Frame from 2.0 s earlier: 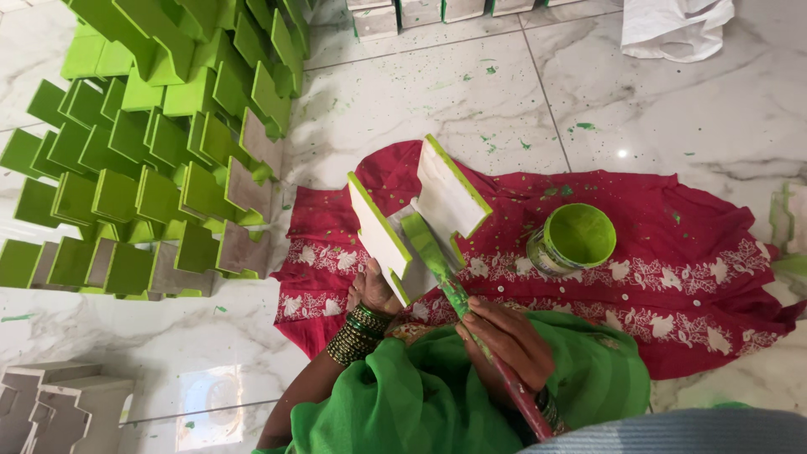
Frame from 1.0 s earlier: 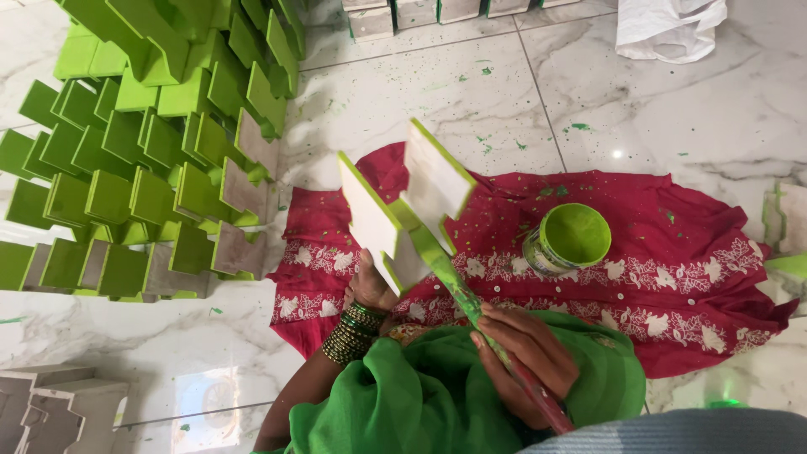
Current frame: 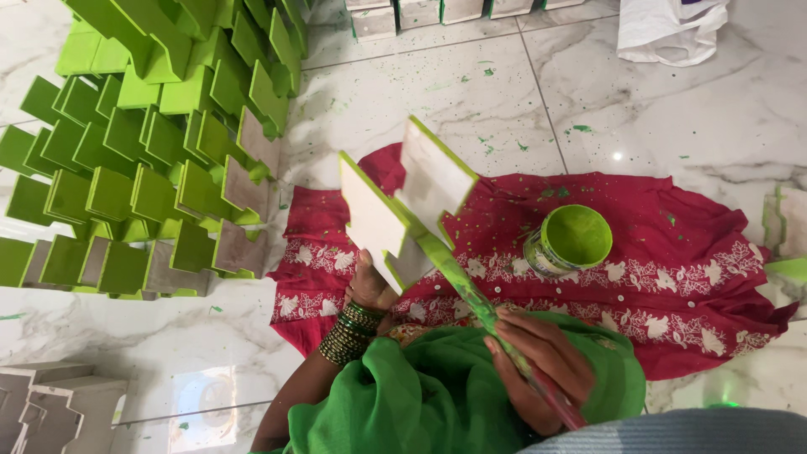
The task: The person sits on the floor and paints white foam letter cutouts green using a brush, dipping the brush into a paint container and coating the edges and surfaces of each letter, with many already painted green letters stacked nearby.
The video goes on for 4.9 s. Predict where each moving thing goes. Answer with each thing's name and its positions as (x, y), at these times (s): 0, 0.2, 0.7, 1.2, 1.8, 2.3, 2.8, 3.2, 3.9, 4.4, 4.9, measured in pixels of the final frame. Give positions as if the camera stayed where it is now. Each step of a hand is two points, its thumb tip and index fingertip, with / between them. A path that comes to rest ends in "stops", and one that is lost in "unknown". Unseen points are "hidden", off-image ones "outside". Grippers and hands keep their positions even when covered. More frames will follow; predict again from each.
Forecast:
white and green foam cutout: (405, 212) (442, 227) (385, 202) (445, 235) (390, 210) (393, 218) (394, 216) (395, 216) (403, 212) (398, 215) (397, 233)
red-handled paintbrush: (485, 315) (492, 331) (505, 337) (502, 334) (661, 331) (622, 246) (610, 243) (665, 263) (704, 289) (512, 322) (471, 322)
left hand: (361, 253)/(400, 229) (410, 266)/(388, 264) (345, 237)/(388, 208) (403, 273)/(367, 272) (347, 245)/(385, 224) (355, 242)/(387, 228) (357, 243)/(389, 230) (357, 243)/(389, 226) (359, 240)/(398, 221) (360, 247)/(398, 220) (366, 260)/(398, 241)
right hand: (489, 341)/(503, 324) (471, 323)/(486, 306) (504, 359)/(519, 341) (474, 323)/(487, 302) (631, 321)/(659, 309) (609, 243)/(621, 238) (592, 240)/(604, 235) (653, 258)/(669, 254) (701, 283)/(728, 285) (521, 353)/(541, 336) (463, 336)/(474, 323)

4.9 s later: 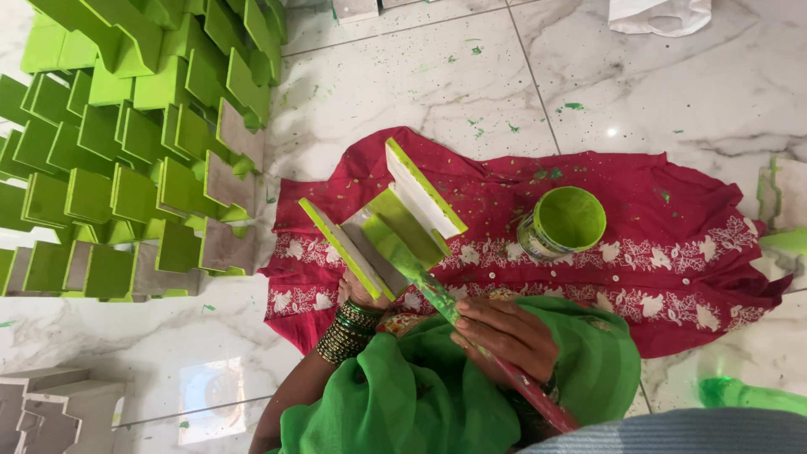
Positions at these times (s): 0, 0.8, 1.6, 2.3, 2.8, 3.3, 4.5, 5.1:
white and green foam cutout: (386, 224) (404, 246) (399, 233) (410, 232) (425, 233) (380, 204) (411, 226) (380, 217)
red-handled paintbrush: (460, 318) (462, 341) (464, 333) (483, 334) (478, 315) (502, 330) (466, 330) (483, 349)
left hand: (355, 254)/(388, 233) (353, 264)/(383, 245) (353, 256)/(383, 233) (362, 257)/(401, 231) (370, 254)/(409, 231) (339, 243)/(380, 205) (362, 254)/(400, 233) (346, 244)/(384, 218)
right hand: (453, 332)/(463, 319) (452, 345)/(459, 335) (472, 357)/(479, 347) (490, 358)/(499, 349) (464, 322)/(476, 309) (507, 359)/(525, 344) (446, 335)/(460, 319) (504, 391)/(514, 368)

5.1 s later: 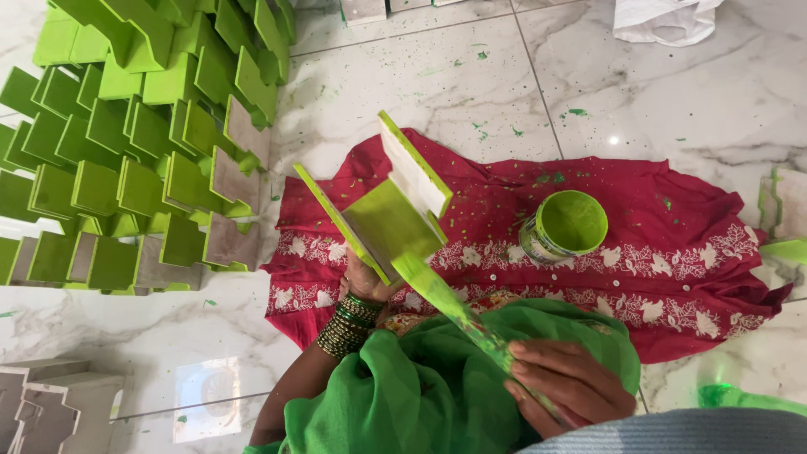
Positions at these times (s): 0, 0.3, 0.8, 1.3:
white and green foam cutout: (385, 214) (397, 242) (367, 230) (398, 245)
red-handled paintbrush: (485, 343) (454, 325) (456, 354) (452, 324)
left hand: (350, 241)/(388, 216) (361, 264)/(392, 244) (356, 247)/(393, 220) (360, 264)/(394, 241)
right hand: (506, 385)/(517, 363) (441, 338)/(450, 321) (482, 397)/(488, 384) (439, 336)/(447, 320)

